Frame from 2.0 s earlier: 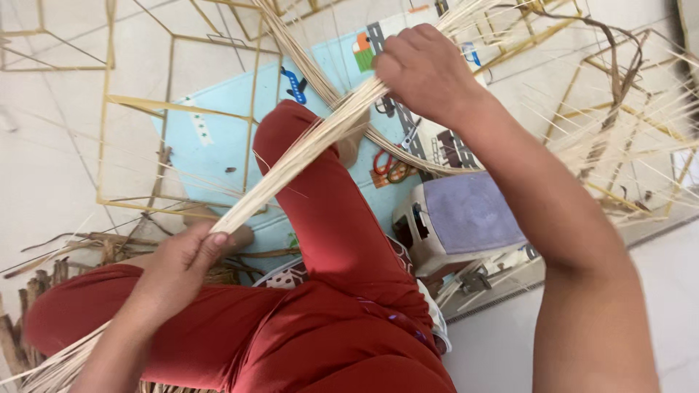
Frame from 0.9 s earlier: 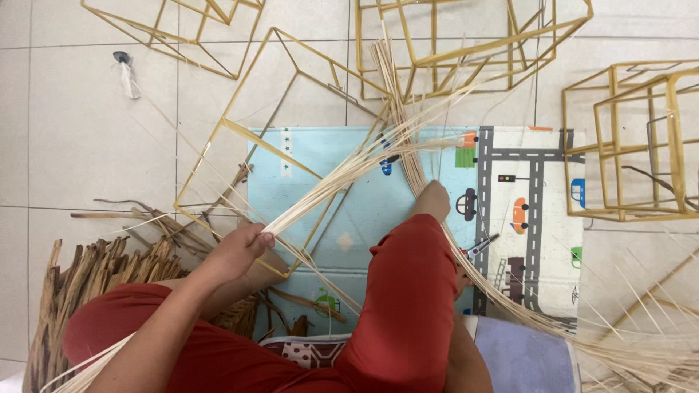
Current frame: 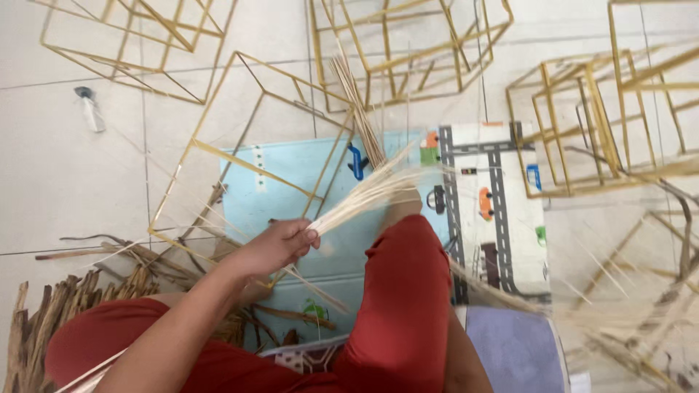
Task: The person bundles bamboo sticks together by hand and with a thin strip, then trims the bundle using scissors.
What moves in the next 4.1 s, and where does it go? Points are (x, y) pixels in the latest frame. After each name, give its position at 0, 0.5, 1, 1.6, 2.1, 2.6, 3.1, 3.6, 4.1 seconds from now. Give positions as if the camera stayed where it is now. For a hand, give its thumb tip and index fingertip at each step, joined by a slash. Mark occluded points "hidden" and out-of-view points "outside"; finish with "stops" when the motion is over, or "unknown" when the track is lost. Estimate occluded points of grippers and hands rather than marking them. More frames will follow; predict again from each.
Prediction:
bundle of pale bamboo sticks: (315, 229) (330, 218) (340, 218) (354, 215) (356, 227) (350, 210) (347, 224) stops
red and green handled scissors: hidden hidden (579, 337) (461, 225) (458, 179) (461, 142) (441, 149) (372, 212) (363, 212)
left hand: (316, 229)/(314, 245) (335, 221)/(332, 236) (341, 220)/(337, 230) (355, 218)/(351, 230) (352, 228)/(350, 242) (347, 218)/(342, 224) (346, 227)/(342, 236) (346, 225)/(345, 235) (348, 219)/(352, 229)
right hand: (391, 255)/(399, 257) (434, 283)/(441, 283) (605, 357)/(605, 340) (413, 240)/(422, 240) (421, 178)/(428, 170) (431, 155)/(440, 153) (431, 175)/(443, 173) (383, 236)/(387, 251) (368, 230)/(373, 258)

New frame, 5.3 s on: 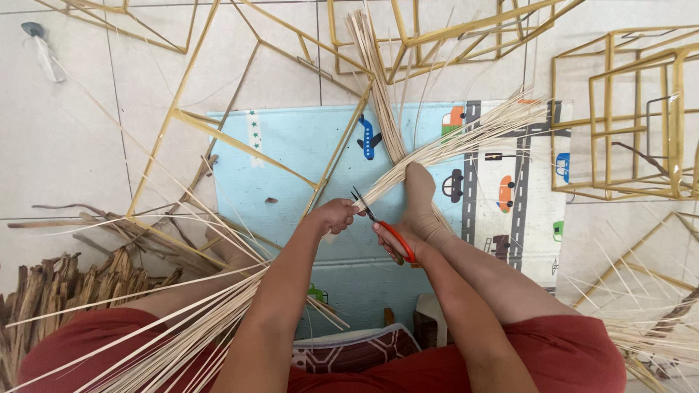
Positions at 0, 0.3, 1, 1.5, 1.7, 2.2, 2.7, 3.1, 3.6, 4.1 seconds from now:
bundle of pale bamboo sticks: (358, 205) (357, 209) (361, 207) (360, 205) (359, 203) (359, 206) (239, 303) (223, 325) outside outside
red and green handled scissors: (384, 229) (383, 232) (387, 230) (385, 226) (382, 227) (383, 227) (378, 225) (371, 245) hidden hidden
left hand: (358, 206)/(361, 217) (356, 211)/(360, 221) (359, 210)/(363, 219) (360, 206)/(365, 215) (359, 205)/(364, 215) (357, 208)/(362, 218) (358, 209)/(363, 216) (369, 216)/(363, 217) (412, 294)/(398, 283) outside
right hand: (374, 222)/(384, 246) (375, 223)/(381, 247) (377, 222)/(377, 244) (377, 219)/(375, 240) (373, 223)/(378, 244) (375, 223)/(384, 246) (367, 222)/(378, 242) (363, 254)/(376, 236) (337, 317)/(329, 298) (293, 372)/(283, 358)

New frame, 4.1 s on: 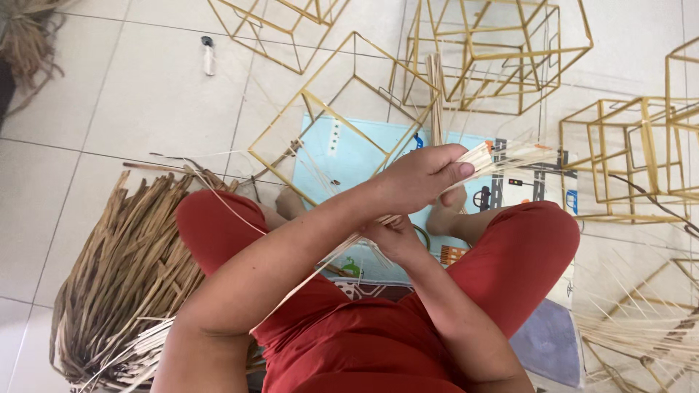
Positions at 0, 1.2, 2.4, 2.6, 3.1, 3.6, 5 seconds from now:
bundle of pale bamboo sticks: (328, 260) (293, 166) (300, 140) (292, 140) (343, 131) (356, 14) (361, 110)
left hand: (473, 167)/(461, 183) (303, 199)/(306, 205) (309, 160)/(314, 161) (300, 159)/(305, 158) (299, 186)/(285, 180) (380, 42)/(356, 48) (356, 145)/(355, 142)
right hand: (358, 226)/(354, 214) (357, 144)/(370, 136) (308, 173)/(307, 146) (311, 179)/(306, 147) (328, 98)/(326, 101) outside (331, 130)/(335, 104)

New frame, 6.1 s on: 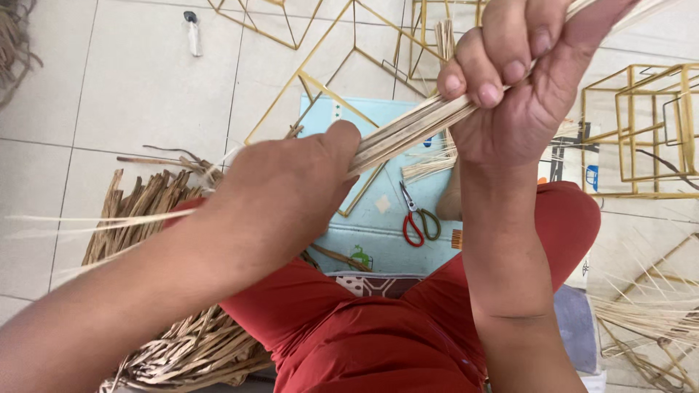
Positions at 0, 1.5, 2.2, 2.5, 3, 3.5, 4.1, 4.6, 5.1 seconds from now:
bundle of pale bamboo sticks: (399, 133) (400, 139) (376, 164) (366, 161) (366, 157) (380, 194) (391, 228) (373, 202) (379, 217)
thin binding strip: hidden hidden hidden hidden (387, 179) (372, 204) (391, 234) (366, 203) (372, 213)
left hand: (347, 174)/(331, 158) (390, 168)/(376, 157) (368, 184)/(366, 192) (360, 179)/(362, 188) (354, 172)/(362, 168) (373, 207)/(373, 191) (373, 248)/(379, 226) (365, 206)/(375, 210) (381, 226)/(376, 218)
right hand: (625, 6)/(536, 46) (518, 57)/(478, 86) (388, 182)/(392, 183) (392, 184)/(392, 187) (382, 182)/(383, 184) (385, 213)/(375, 208) (387, 220)/(391, 215) (384, 232)/(382, 218) (385, 205)/(381, 224)

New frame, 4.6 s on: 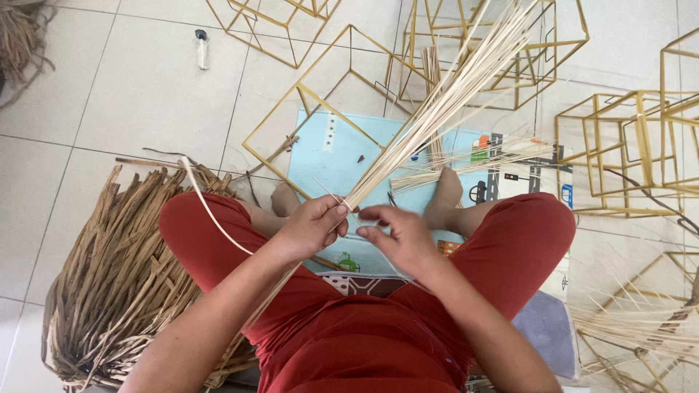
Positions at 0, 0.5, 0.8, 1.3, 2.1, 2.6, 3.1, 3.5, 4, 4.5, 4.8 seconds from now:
bundle of pale bamboo sticks: (352, 202) (357, 217) (357, 192) (394, 49) (372, 38) (382, 76) (383, 98) (377, 94) (389, 94) (379, 95) (370, 95)
thin binding strip: (345, 203) (350, 213) (343, 190) outside (344, 63) (355, 74) (364, 108) (356, 72) (358, 59) (362, 71) (349, 75)
left hand: (343, 206)/(353, 211) (358, 226)/(354, 218) (348, 190)/(344, 197) outside (364, 67)/(359, 67) (347, 81)/(344, 91) (380, 122)/(380, 105) (390, 82)/(382, 69) (367, 64)/(364, 57) (361, 75)/(357, 70) (344, 75)/(346, 74)
right hand: (360, 230)/(359, 217) (363, 205)/(359, 225) (379, 193)/(373, 194) (363, 131)/(374, 80) (400, 34)/(401, 4) (409, 82)/(410, 79) (425, 53)/(417, 48) (358, 148)/(406, 106) (373, 130)/(374, 110) (369, 137)/(369, 118) (371, 137)/(373, 125)

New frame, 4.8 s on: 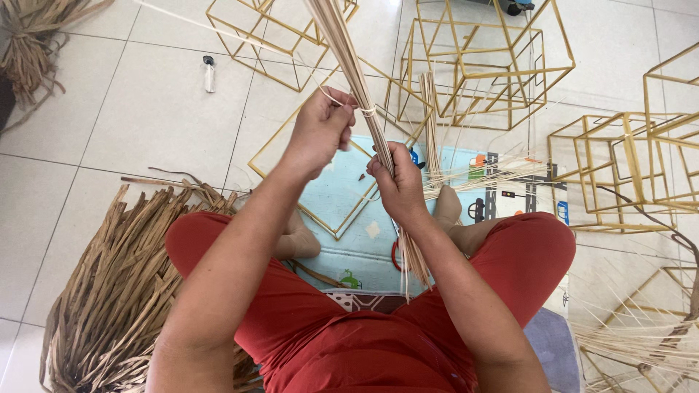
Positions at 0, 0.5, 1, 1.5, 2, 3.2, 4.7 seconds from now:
bundle of pale bamboo sticks: (374, 126) (366, 129) (371, 114) (397, 113) (379, 105) (366, 76) (374, 111)
thin binding strip: (355, 108) (355, 119) (356, 107) (380, 83) (376, 101) (359, 78) (373, 83)
left hand: (351, 108)/(352, 107) (349, 128)/(343, 132) (345, 110)/(342, 109) (383, 84)/(375, 91) (350, 91)/(350, 91) (362, 83)/(355, 92) (380, 94)/(358, 78)
right hand: (375, 163)/(376, 152) (368, 165)/(373, 132) (381, 141)/(381, 113) (384, 128)/(388, 104) (379, 138)/(393, 116) (396, 77)/(406, 57) (361, 147)/(359, 142)

